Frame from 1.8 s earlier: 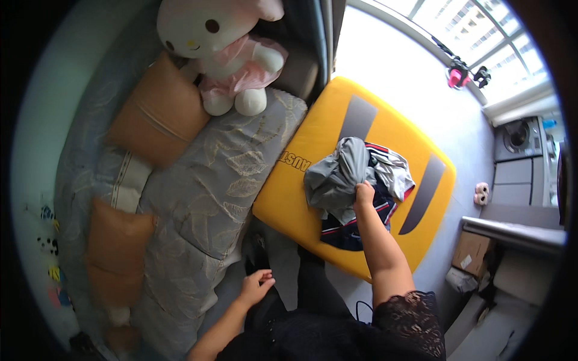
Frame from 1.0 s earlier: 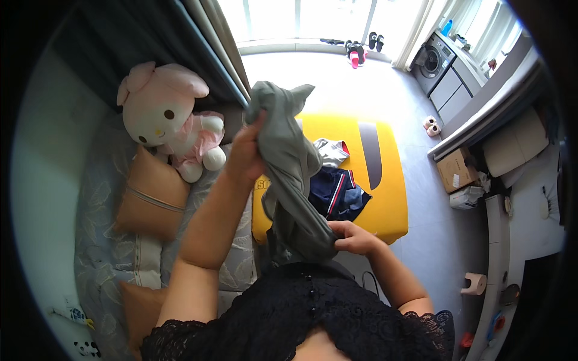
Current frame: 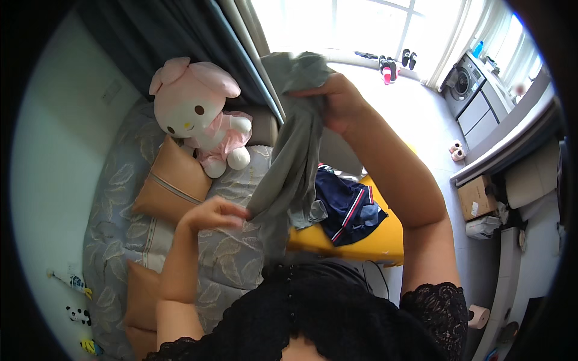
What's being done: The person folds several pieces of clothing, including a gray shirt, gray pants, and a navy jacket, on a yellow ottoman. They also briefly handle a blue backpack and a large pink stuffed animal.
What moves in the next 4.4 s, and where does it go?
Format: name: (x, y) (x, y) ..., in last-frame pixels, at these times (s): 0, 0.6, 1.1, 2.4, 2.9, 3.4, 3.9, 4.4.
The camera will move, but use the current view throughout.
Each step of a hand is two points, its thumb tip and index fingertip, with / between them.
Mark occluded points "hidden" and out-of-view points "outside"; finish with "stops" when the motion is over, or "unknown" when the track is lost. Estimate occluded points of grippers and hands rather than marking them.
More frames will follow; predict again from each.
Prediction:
gray-green hooded shirt with visor: (294, 149) (327, 183) (310, 156) (260, 135) (256, 118) (203, 115) (220, 137) (269, 105)
left hand: (239, 218)/(245, 211) (332, 204)/(338, 202) (289, 103)/(303, 101) (159, 63)/(162, 66) (166, 51)/(179, 52) (166, 53)/(182, 54) (190, 57)/(187, 50) (253, 30)/(261, 47)
right hand: (299, 87)/(283, 72) (327, 128)/(294, 115) (352, 78)/(350, 74) (339, 57)/(322, 55) (348, 99)/(351, 101) (294, 152)/(297, 138) (306, 126)/(305, 120) (308, 126)/(311, 114)

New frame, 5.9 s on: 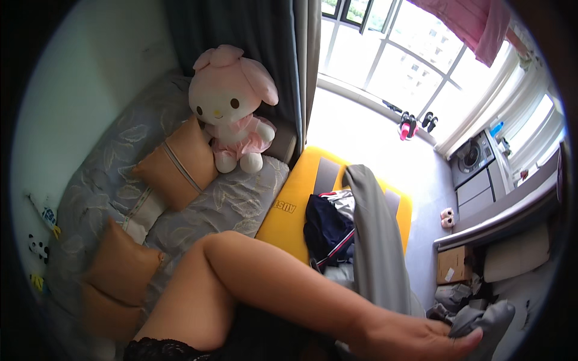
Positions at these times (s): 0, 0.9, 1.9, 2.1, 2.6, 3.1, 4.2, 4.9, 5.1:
gray-green hooded shirt with visor: (384, 262) (343, 208) (271, 133) (274, 157) (308, 131) (318, 156) (314, 147) (365, 173) (374, 168)
left hand: (481, 326)/outside (348, 114)/(361, 136) (230, 7)/(262, 19) (223, 20)/(256, 34) (295, 33)/(347, 61) (266, 76)/(243, 86) unknown
right hand: (331, 238)/(331, 226) (330, 234)/(319, 223) (393, 285)/(386, 280) (415, 273)/(407, 264) (307, 190)/(310, 178) (371, 128)/(369, 133) (303, 191)/(340, 137) (392, 130)/(371, 135) (385, 123)/(370, 129)

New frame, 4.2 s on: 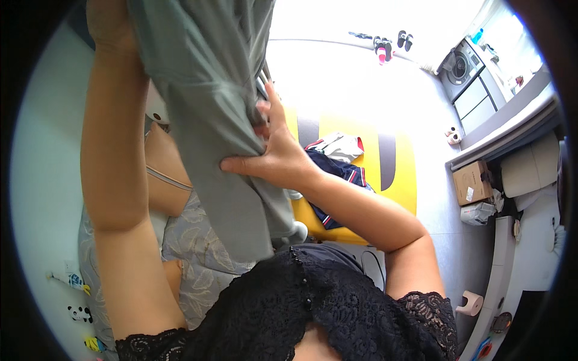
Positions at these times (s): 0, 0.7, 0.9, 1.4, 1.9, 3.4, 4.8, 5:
gray-green hooded shirt with visor: (221, 117) (303, 118) (315, 107) (302, 63) (339, 108) (373, 171) (401, 126) (401, 125)
right hand: (224, 174)/(257, 89) (309, 52)/(294, 70) (300, 48)/(296, 63) outside (392, 67)/(377, 52) (386, 196)/(383, 185) (406, 133)/(402, 132) (410, 142)/(405, 141)

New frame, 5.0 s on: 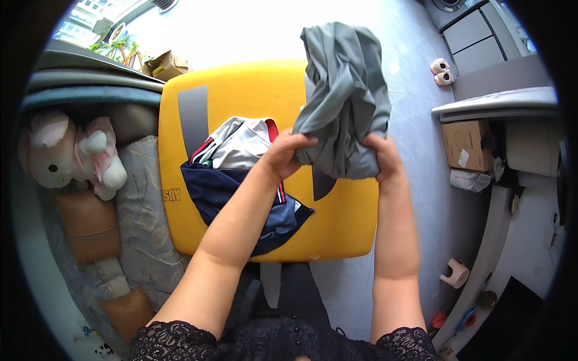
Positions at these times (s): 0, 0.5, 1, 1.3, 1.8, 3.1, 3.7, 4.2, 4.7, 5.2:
gray-green hooded shirt with visor: (343, 104) (319, 159) (313, 159) (319, 154) (316, 203) (259, 291) outside hidden hidden hidden
left hand: (315, 139)/(325, 130) (294, 194)/(288, 187) (283, 193)/(275, 183) (269, 166)/(278, 167) (286, 279)/(290, 273) outside/(212, 338) unknown
right hand: (363, 139)/(355, 129) (349, 200)/(360, 197) (331, 146)/(354, 132) (317, 189)/(316, 179) (305, 283)/(305, 281) (306, 256)/(296, 245) (340, 274)/(334, 272) outside (91, 289)/(81, 280) unknown

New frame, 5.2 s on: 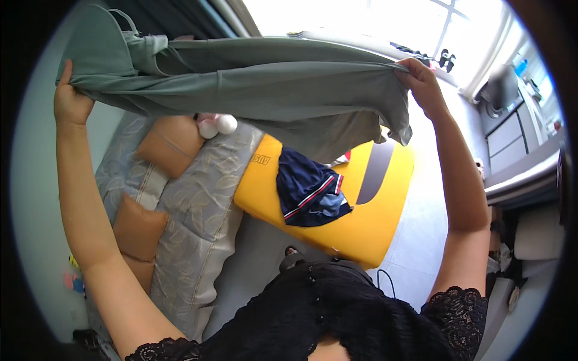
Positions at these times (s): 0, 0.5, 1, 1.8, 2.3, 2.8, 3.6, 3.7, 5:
gray-green hooded shirt with visor: (244, 86) (225, 77) (140, 116) (174, 120) (255, 88) (331, 112) (377, 167) (375, 170) (354, 198)
right hand: (397, 69)/(393, 68) (367, 177)/(379, 170) (259, 235)/(266, 219) (285, 122)/(293, 125) (358, 124)/(360, 112) (414, 184)/(407, 183) (428, 187)/(426, 177) (425, 193)/(424, 184) (352, 215)/(348, 208)

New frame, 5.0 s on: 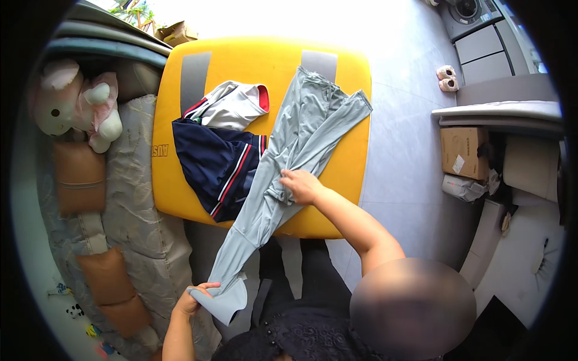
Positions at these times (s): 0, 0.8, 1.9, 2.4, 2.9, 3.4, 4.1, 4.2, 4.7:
gray-green hooded shirt with visor: (289, 167) (278, 172) (298, 155) (317, 94) (318, 85) (315, 87) (315, 100) stops
left hand: (209, 295)/(210, 297) (212, 289)/(215, 291) (261, 218)/(258, 215) (305, 115)/(306, 104) (306, 128)/(304, 122) (304, 110)/(304, 107) (303, 118)/(296, 130) (303, 124)/(294, 135) (208, 199)/(206, 196)
right hand: (295, 188)/(286, 179) (315, 106)/(313, 88) (304, 162)/(317, 162) (362, 42)/(365, 39) (347, 52)/(346, 49) (337, 46)/(339, 44) (310, 125)/(310, 107) (310, 124)/(311, 106) (288, 196)/(287, 180)

